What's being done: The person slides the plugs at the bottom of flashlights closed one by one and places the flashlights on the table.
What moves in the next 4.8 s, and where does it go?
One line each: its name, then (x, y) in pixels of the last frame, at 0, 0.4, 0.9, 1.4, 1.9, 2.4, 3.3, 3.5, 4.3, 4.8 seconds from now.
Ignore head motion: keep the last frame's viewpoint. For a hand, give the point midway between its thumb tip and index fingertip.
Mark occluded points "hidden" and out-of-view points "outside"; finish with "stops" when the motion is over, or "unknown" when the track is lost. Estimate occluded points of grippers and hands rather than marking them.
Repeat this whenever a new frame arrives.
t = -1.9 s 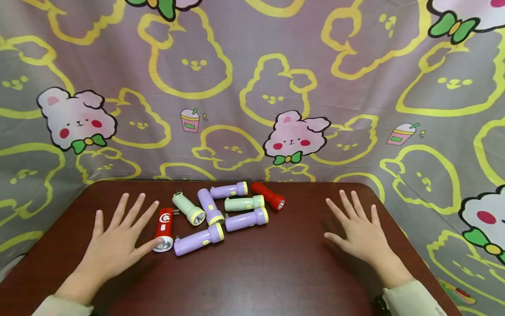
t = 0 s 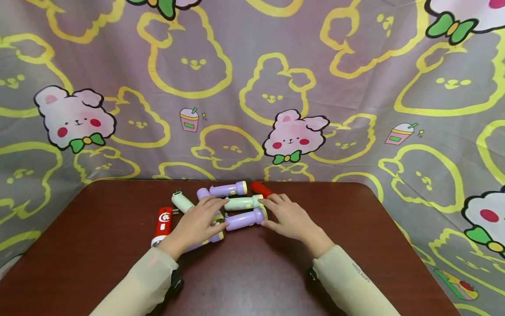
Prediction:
purple flashlight with yellow rim: (245, 219) (245, 219) (244, 220) (245, 221) (247, 220) (251, 220) (256, 225) (258, 226) (257, 233) (256, 238)
left hand: (228, 213) (232, 214) (233, 220) (233, 222) (236, 217) (241, 206) (253, 205) (255, 205) (258, 215) (258, 218)
right hand: (259, 213) (252, 217) (250, 217) (248, 221) (249, 223) (252, 224) (254, 227) (256, 228) (254, 235) (254, 240)

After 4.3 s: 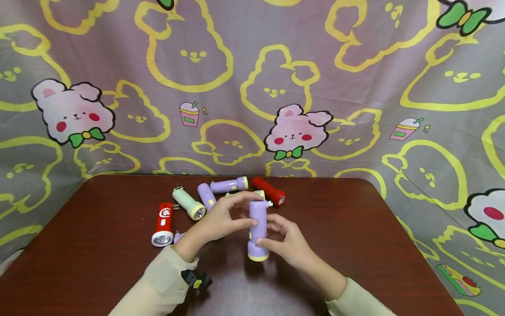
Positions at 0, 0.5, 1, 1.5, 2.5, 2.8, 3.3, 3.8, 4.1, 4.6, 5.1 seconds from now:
purple flashlight with yellow rim: (258, 231) (257, 236) (255, 237) (255, 235) (255, 236) (257, 238) (268, 236) (284, 236) (293, 236) (308, 238) (319, 239)
left hand: (260, 212) (259, 215) (256, 218) (256, 217) (252, 219) (255, 219) (264, 218) (282, 218) (290, 219) (305, 220) (318, 220)
right hand: (256, 232) (255, 237) (252, 239) (253, 237) (253, 237) (255, 239) (267, 236) (280, 234) (289, 234) (306, 234) (317, 234)

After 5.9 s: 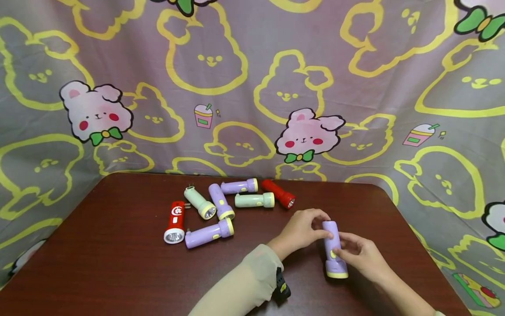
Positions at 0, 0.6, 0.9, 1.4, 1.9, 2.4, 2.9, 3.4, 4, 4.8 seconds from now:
left hand: (332, 229) (331, 229) (332, 231) (330, 233) (330, 235) (332, 236) (327, 231) (300, 212) (282, 192) (283, 196)

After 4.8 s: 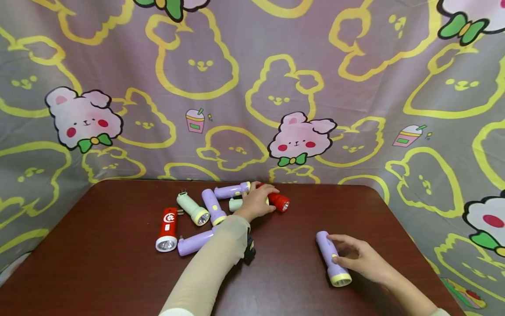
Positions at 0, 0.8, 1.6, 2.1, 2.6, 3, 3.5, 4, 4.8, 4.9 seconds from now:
all-red flashlight: (272, 197) (274, 201) (277, 196) (278, 200) (279, 222) (278, 237) (273, 248) (273, 255) (269, 244) (269, 242)
left hand: (277, 200) (278, 202) (282, 196) (283, 202) (282, 225) (278, 239) (274, 248) (275, 255) (260, 222) (259, 218)
right hand: (330, 248) (331, 250) (331, 249) (331, 249) (332, 242) (322, 236) (289, 240) (278, 253) (274, 248) (273, 247)

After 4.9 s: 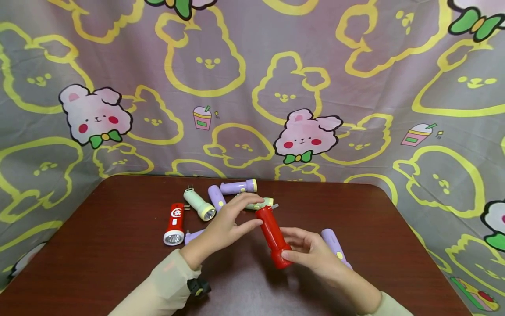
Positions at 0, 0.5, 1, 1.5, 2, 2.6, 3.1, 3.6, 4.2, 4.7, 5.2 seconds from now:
right hand: (278, 243) (276, 242) (274, 244) (275, 247) (273, 246) (274, 245) (275, 243) (276, 244) (276, 243) (280, 244) (311, 240)

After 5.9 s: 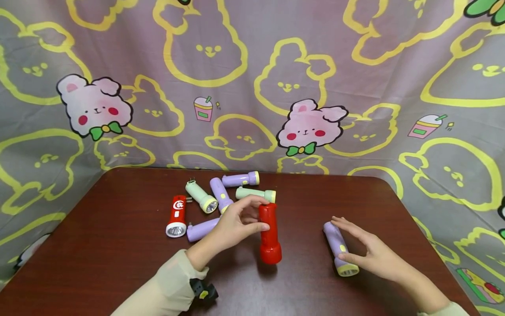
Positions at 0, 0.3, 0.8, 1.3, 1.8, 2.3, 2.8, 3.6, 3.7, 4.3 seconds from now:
all-red flashlight: (269, 233) (275, 237) (293, 243) (302, 246) (313, 248) (317, 248) (319, 249) stops
left hand: (269, 216) (276, 218) (295, 224) (306, 228) (315, 228) (319, 231) (320, 231) (322, 231) (322, 231) (305, 221)

